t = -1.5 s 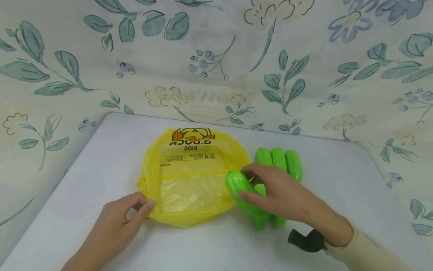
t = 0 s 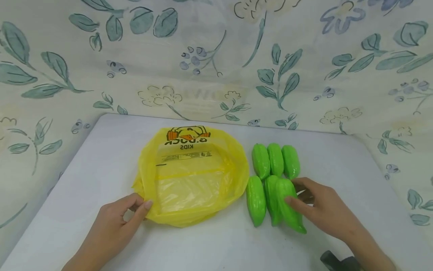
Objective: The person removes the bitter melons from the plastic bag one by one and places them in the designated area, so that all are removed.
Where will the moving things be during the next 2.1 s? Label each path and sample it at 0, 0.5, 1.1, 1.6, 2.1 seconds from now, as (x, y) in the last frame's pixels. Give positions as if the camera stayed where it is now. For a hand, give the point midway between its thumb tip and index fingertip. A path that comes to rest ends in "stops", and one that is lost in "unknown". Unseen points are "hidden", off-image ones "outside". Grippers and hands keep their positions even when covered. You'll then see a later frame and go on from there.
right hand: (274, 189) (283, 187) stops

